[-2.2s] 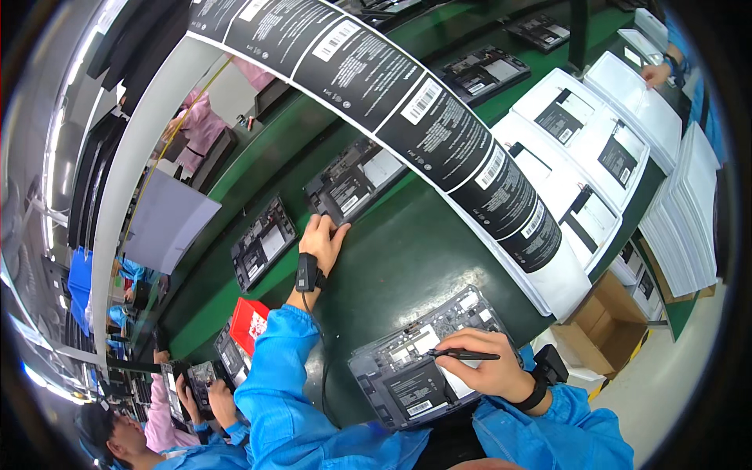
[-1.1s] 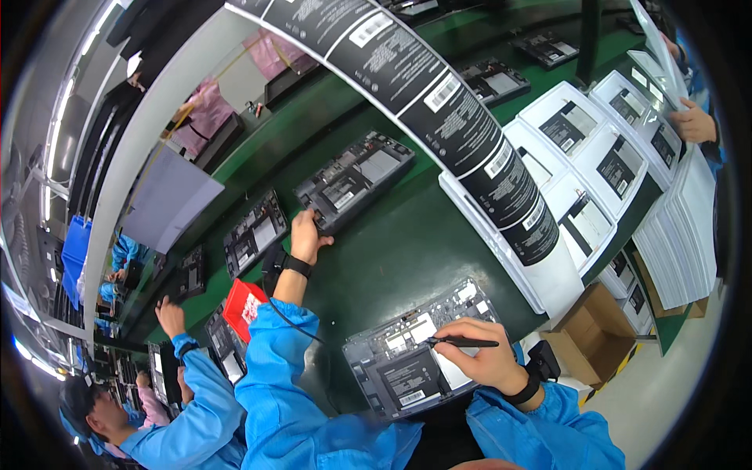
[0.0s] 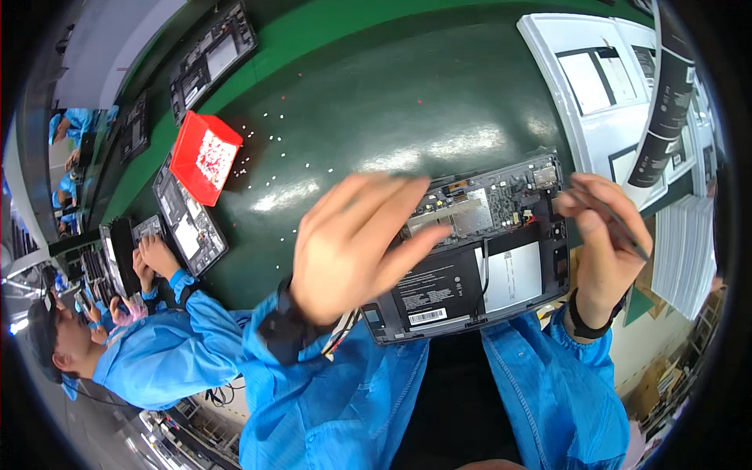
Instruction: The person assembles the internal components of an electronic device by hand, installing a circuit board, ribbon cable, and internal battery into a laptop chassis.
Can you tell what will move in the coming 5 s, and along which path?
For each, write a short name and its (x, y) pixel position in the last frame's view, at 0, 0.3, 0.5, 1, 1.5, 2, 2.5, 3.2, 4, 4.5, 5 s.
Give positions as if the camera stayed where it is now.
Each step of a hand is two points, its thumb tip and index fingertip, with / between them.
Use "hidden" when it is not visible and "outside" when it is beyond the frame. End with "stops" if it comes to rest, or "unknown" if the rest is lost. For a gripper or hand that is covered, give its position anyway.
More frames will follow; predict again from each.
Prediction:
black tweezers: (609, 220) (546, 238) (525, 231) (503, 229) (498, 235) (526, 221) (523, 219) (524, 216) stops
left hand: (432, 231)/(420, 187) (451, 201)/(449, 185) (436, 208)/(440, 193) (424, 218)/(434, 199) (427, 217)/(437, 197) (371, 175)/(373, 160) (372, 164)/(364, 164) (429, 212)/(435, 193) (432, 209)/(432, 193) (422, 217)/(439, 197) (434, 235)/(444, 199)
right hand: (579, 217)/(588, 182) (506, 232)/(518, 199) (484, 227)/(494, 203) (464, 227)/(472, 207) (461, 232)/(467, 210) (487, 212)/(491, 200) (484, 211)/(488, 194) (484, 208)/(485, 194) stops

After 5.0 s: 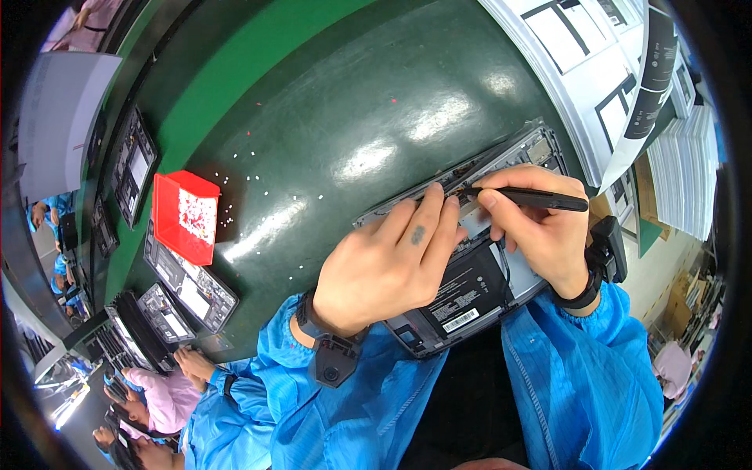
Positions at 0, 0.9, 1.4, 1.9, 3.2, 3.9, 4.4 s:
black tweezers: (529, 197) (527, 194) (524, 196) (516, 205) (521, 192) (530, 9) (486, 2)
left hand: (444, 238)/(447, 202) (441, 230)/(447, 202) (445, 227)/(445, 201) (443, 245)/(440, 214) (439, 234)/(438, 214) (301, 293)/(310, 271) (362, 296)/(348, 277)
right hand: (484, 200)/(481, 188) (484, 198)/(481, 185) (483, 197)/(482, 186) (477, 213)/(476, 194) (480, 195)/(483, 186) (494, 17)/(485, 3) (465, 4)/outside

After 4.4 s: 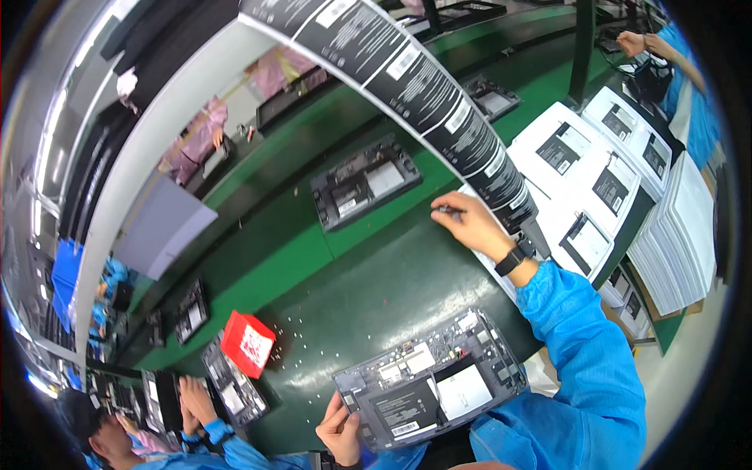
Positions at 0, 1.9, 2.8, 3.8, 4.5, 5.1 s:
black tweezers: (449, 210) (433, 211) (466, 205) (462, 205) (433, 233) (411, 239)
open laptop chassis with battery: (428, 381) (325, 301) (269, 257) (251, 251) hidden hidden
open laptop chassis with battery: (365, 182) (365, 182) (365, 182) (360, 199) (220, 279) (220, 279)
open laptop chassis with battery: (489, 99) (489, 99) (489, 99) (489, 99) (489, 99) (453, 122)
left hand: (356, 414)/(350, 401) (260, 357)/(251, 330) (230, 273)/(234, 272) (361, 210)/(326, 181) (385, 102)/(367, 115) (404, 132)/(382, 144)
right hand: (433, 217)/(433, 208) (421, 217)/(419, 207) (451, 210)/(451, 200) (447, 212)/(446, 202) (424, 237)/(423, 230) (406, 240)/(401, 236)

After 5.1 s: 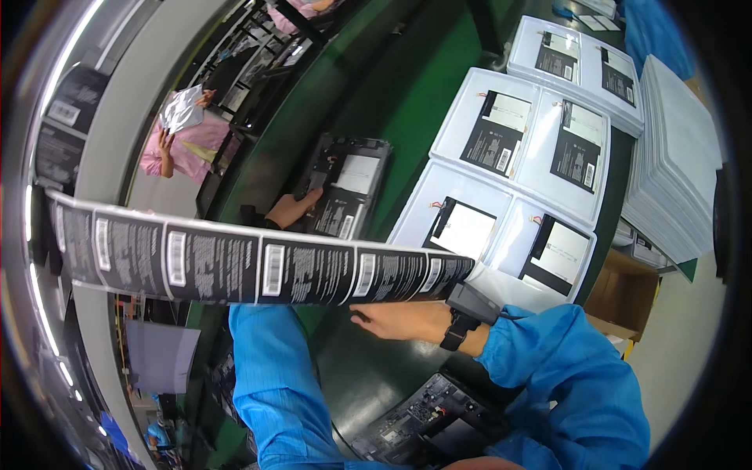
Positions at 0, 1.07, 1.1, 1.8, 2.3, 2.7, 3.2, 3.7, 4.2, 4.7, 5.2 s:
black tweezers: (361, 316) (384, 296) (384, 303) (455, 418) (430, 449) (434, 444) (423, 453) (424, 446) (424, 443) (422, 442) (453, 434)
open laptop chassis with battery: (344, 188) (399, 419) (410, 417) (447, 434) stops
left hand: (321, 191)/(310, 207) (354, 445)/(352, 412) (371, 446)/(367, 413) (396, 435)/(395, 410) (410, 438)/(400, 433) (400, 443)/(392, 441) (387, 448)/(384, 447) (393, 447)/(388, 445) (391, 452)/(386, 449) (382, 452)/(379, 450) (313, 452)/(314, 452)
right hand: (354, 324)/(352, 314) (354, 310)/(352, 296) (353, 313)/(350, 294) (437, 419)/(428, 405) (420, 450)/(412, 439) (420, 451)/(417, 438) (407, 456)/(400, 447) (407, 453)/(401, 442) (408, 453)/(402, 443) (404, 454)/(398, 442) (430, 441)/(423, 430)

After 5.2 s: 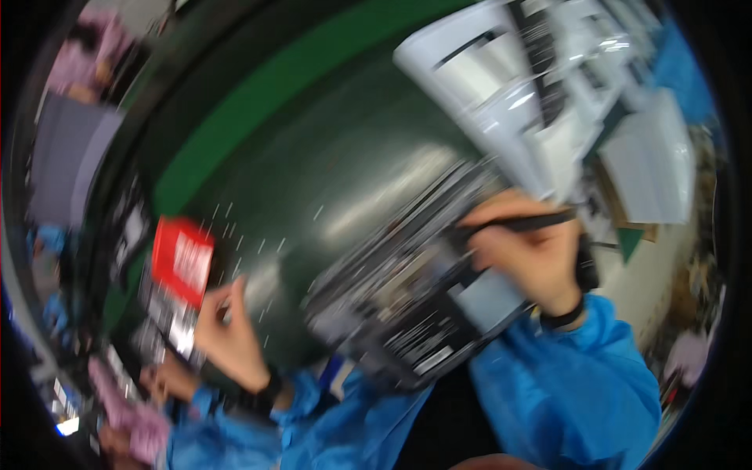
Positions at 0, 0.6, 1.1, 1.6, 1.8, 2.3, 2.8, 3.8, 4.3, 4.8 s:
black tweezers: (519, 222) (477, 253) (472, 243) (473, 234) (473, 234) (471, 228) (468, 227) (467, 249) (435, 263) (441, 249)
left hand: (236, 287)/(235, 290) (398, 278)/(386, 252) (391, 265)/(389, 250) (394, 263)/(390, 252) (395, 264)/(391, 254) (387, 256)/(380, 241) (386, 273)/(397, 251) (397, 278)/(393, 259) (377, 283)/(387, 265) (386, 279)/(394, 262)
right hand: (475, 240)/(470, 218) (450, 264)/(449, 241) (445, 253)/(443, 235) (445, 244)/(440, 231) (443, 244)/(438, 230) (441, 238)/(438, 225) (436, 238)/(433, 226) (437, 260)/(434, 243) (416, 275)/(408, 257) (419, 265)/(410, 244)

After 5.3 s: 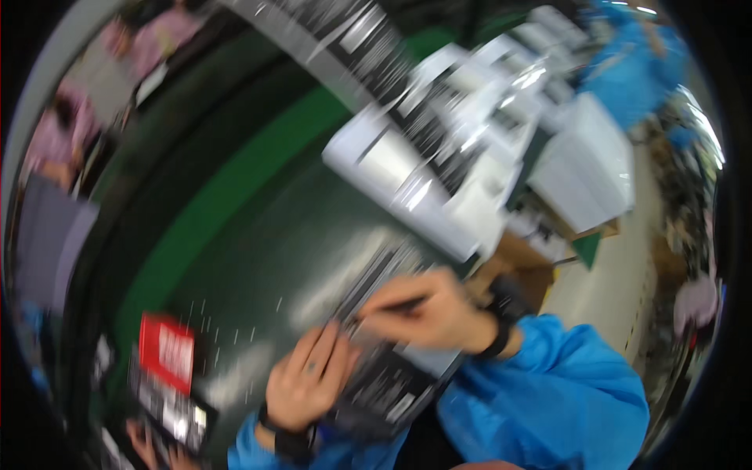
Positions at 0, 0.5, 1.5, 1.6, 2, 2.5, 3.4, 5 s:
black tweezers: (394, 307) (404, 304) (460, 276) (463, 257) (478, 252) (446, 272) (345, 174) hidden
open laptop chassis with battery: (394, 352) (394, 352) (375, 346) (351, 325) (217, 183) (182, 185) stops
stack of open laptop chassis: hidden hidden hidden hidden (374, 336) (377, 307) (268, 217) (274, 222)
left hand: (349, 351)/(343, 338) (354, 356)/(345, 335) (334, 426)/(307, 406) (311, 415)/(273, 385) (169, 233)/(167, 218) (239, 352)/(218, 342) (197, 253)/(198, 236) (210, 284)/(214, 266)
right hand: (373, 320)/(366, 311) (384, 320)/(375, 307) (456, 294)/(446, 275) (453, 273)/(441, 254) (460, 261)/(448, 258) (435, 273)/(427, 273) (339, 177)/(330, 165) (362, 177)/(354, 166)

